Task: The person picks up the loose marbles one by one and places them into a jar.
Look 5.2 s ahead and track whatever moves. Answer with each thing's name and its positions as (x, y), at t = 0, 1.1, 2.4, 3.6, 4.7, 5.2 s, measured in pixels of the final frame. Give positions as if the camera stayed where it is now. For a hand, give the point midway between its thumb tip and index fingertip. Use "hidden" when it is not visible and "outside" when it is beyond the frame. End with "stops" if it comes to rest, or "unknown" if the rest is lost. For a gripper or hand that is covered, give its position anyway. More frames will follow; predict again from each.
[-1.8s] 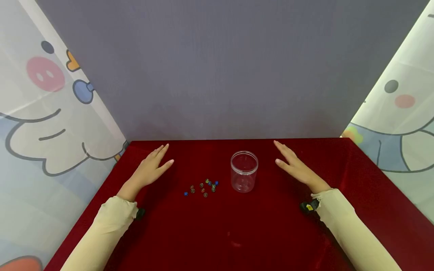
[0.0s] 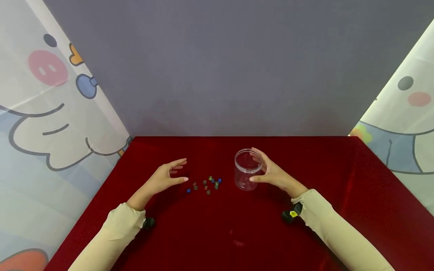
blue glass marble: (189, 191) (189, 191) (189, 189) (190, 189) (193, 186) (196, 183)
left hand: (183, 171) (186, 189) (187, 193) (187, 194) (190, 191) (192, 187)

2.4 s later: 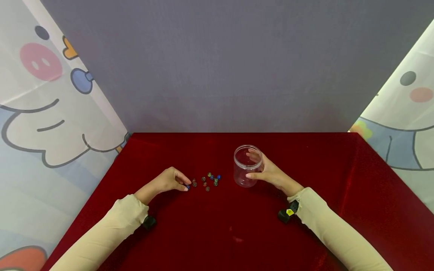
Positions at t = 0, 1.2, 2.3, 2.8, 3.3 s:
blue glass marble: (188, 187) (189, 186) (192, 183) (195, 180) (196, 175)
left hand: (186, 191) (186, 191) (189, 189) (191, 184) (194, 179)

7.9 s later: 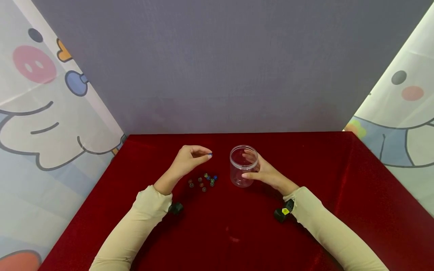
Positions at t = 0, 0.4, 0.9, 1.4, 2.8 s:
blue glass marble: (212, 154) (213, 154) (215, 153) (218, 152) (228, 152)
left hand: (210, 157) (211, 155) (213, 155) (217, 154) (229, 153)

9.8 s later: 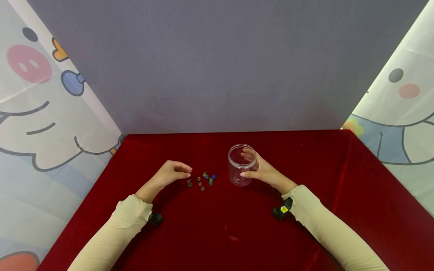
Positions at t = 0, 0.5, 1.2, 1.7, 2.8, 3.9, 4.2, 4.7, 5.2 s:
clear brownish glass marble: (189, 181) (189, 181) (189, 181) (189, 181) (189, 180) (193, 172) (195, 170) (198, 166) (201, 163)
left hand: (187, 175) (188, 177) (187, 181) (187, 183) (187, 184) (191, 175) (193, 173) (196, 168) (199, 165)

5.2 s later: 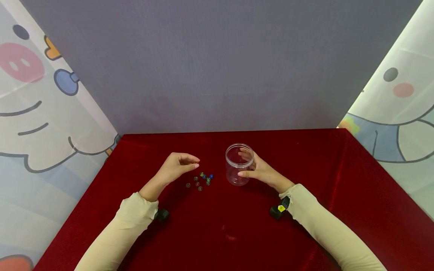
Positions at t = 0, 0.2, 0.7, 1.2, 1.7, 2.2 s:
clear brownish glass marble: (198, 163) (200, 162) (204, 160) (209, 157) (212, 156) (214, 154)
left hand: (196, 165) (198, 164) (202, 162) (207, 159) (211, 158) (213, 156)

